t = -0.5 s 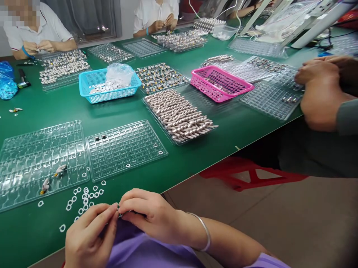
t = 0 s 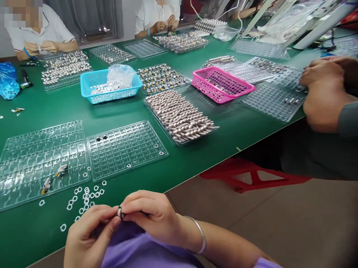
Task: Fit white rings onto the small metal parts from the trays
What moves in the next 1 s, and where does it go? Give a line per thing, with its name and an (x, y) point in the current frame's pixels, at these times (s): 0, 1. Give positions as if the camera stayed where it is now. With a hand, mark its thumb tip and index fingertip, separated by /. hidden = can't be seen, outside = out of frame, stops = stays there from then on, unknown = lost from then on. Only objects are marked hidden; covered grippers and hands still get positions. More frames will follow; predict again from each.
assembled white earbud: (120, 213) (120, 221)
left hand: (117, 220)/(120, 214) (121, 227)/(118, 249)
right hand: (125, 216)/(121, 216) (126, 223)/(118, 224)

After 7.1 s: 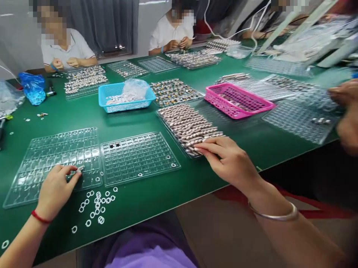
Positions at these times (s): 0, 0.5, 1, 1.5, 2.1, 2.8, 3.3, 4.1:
white earbud with yellow and metal internals: (77, 171) (93, 182) (116, 197) (129, 212) (131, 208) (131, 230) (135, 244) (137, 237)
right hand: (201, 148)/(193, 148) (201, 143)/(195, 144) (193, 149)/(187, 149) (132, 216)/(126, 213) (131, 216)/(127, 209) (138, 230)/(133, 232) (141, 248)/(136, 248) (146, 244)/(139, 243)

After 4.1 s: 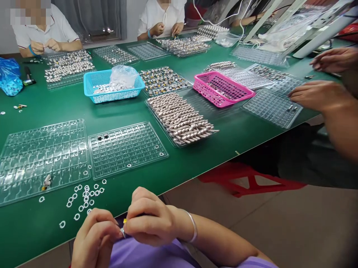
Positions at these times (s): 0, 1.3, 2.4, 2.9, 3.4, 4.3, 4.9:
white earbud with yellow and metal internals: (124, 227) (139, 178) (124, 201) (123, 202) (126, 199) (121, 205) (120, 211)
small black earbud cap: (106, 137) (123, 175) (117, 205) (116, 207) hidden hidden hidden
left hand: (110, 232)/(120, 237) (124, 178)/(122, 173) (118, 209)/(116, 202) (114, 211)/(109, 205) (120, 212)/(118, 203) (114, 204)/(114, 198) (119, 205)/(114, 213)
right hand: (131, 233)/(125, 233) (134, 181)/(135, 182) (122, 204)/(125, 207) (118, 209)/(117, 207) (119, 207)/(122, 206) (128, 214)/(124, 200) (125, 218)/(120, 203)

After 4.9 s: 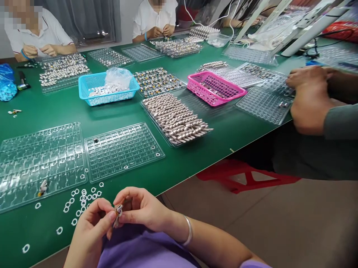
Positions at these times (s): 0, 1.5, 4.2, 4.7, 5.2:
white earbud with yellow and metal internals: (117, 214) (117, 210) (120, 199) (123, 205) (120, 214)
right hand: (122, 222)/(118, 206) (123, 219)/(120, 217) (123, 210)/(119, 205) (127, 212)/(123, 209) (128, 217)/(122, 215)

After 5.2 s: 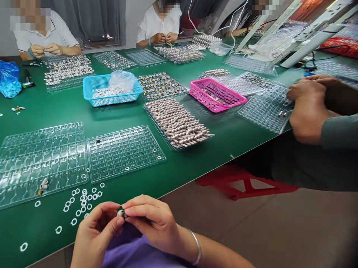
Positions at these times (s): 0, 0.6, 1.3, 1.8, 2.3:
white earbud with yellow and metal internals: (121, 214) (122, 218) (124, 221) (123, 222) (123, 225)
left hand: (123, 218)/(121, 210) (122, 222)/(125, 218) (126, 226)/(125, 251) (124, 226)/(123, 248) (127, 227)/(121, 253)
right hand: (129, 218)/(124, 215) (133, 220)/(123, 219) (131, 224)/(124, 225) (132, 224)/(123, 226) (130, 225)/(124, 229)

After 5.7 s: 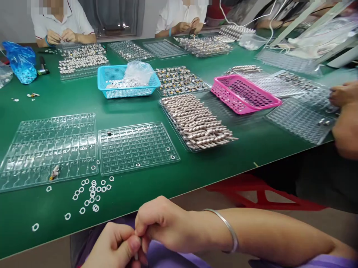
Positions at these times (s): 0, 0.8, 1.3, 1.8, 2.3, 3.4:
white earbud with yellow and metal internals: (137, 246) (129, 213) (135, 223) (130, 217) stops
left hand: (143, 231)/(141, 260) (130, 214)/(134, 232) (131, 226)/(137, 240) (128, 220)/(131, 238) (130, 220)/(130, 244) (130, 223)/(131, 245)
right hand: (141, 230)/(143, 248) (130, 220)/(127, 211) (140, 233)/(137, 221) (136, 223)/(131, 217) (135, 225)/(130, 218) (138, 223)/(130, 227)

